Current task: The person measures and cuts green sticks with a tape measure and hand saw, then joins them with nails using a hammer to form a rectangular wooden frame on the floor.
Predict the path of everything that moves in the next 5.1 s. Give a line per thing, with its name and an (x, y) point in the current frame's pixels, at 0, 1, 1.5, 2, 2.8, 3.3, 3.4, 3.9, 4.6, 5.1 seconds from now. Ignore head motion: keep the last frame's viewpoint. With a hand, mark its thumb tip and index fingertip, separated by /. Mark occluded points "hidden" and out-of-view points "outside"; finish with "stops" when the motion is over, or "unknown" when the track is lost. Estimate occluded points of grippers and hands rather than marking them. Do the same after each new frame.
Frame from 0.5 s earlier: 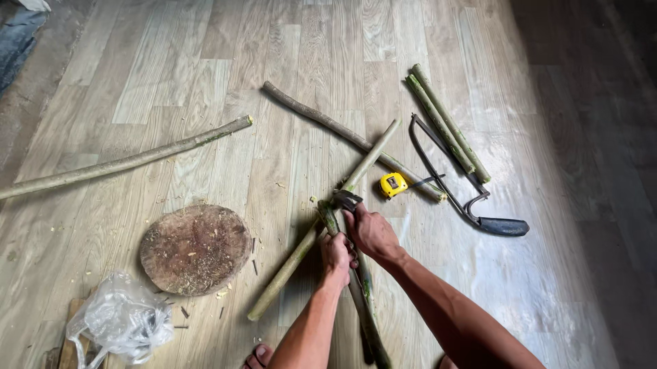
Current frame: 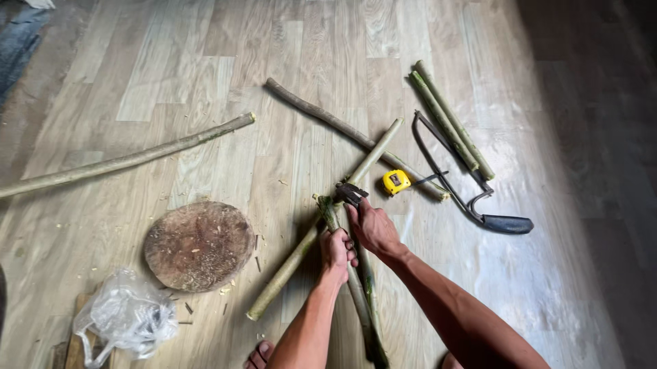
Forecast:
claw hammer: (360, 209) (355, 218) (359, 215) (351, 222) (374, 206) (356, 205) (355, 220) (362, 227) (369, 218) (365, 229)
long pale green stick: (319, 222) (319, 218) (322, 220) (322, 224) (319, 221) (315, 223) (320, 222) (328, 227) (296, 203) (296, 203)
short green stick: (354, 285) (344, 286) (346, 286) (342, 293) (340, 287) (336, 289) (342, 288) (338, 293) (335, 281) (326, 282)
left hand: (343, 241)/(343, 247) (338, 241)/(338, 249) (336, 242)/(335, 252) (334, 249)/(330, 259) (334, 244)/(331, 251) (331, 242)/(329, 248) (335, 242)/(331, 249) (336, 250)/(332, 262) (342, 240)/(335, 237) (325, 230)/(317, 221)
right hand: (348, 211)/(357, 212) (346, 218)/(356, 220) (342, 211)/(353, 213) (333, 220)/(346, 225) (358, 205)/(361, 202) (345, 208)/(352, 204) (343, 216)/(350, 214) (344, 216)/(353, 219) (356, 207)/(364, 215) (356, 228)/(364, 227)

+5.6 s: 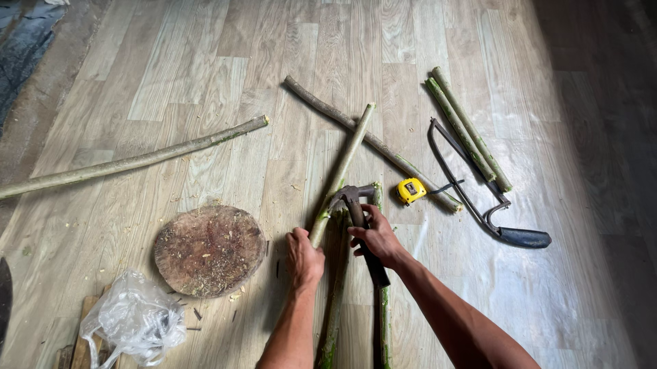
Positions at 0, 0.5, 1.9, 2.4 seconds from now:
claw hammer: (360, 223) (359, 221) (366, 245) (359, 237)
right hand: (351, 230)/(359, 209) (360, 233)/(359, 208) (360, 261)/(360, 250) (354, 251)/(357, 238)

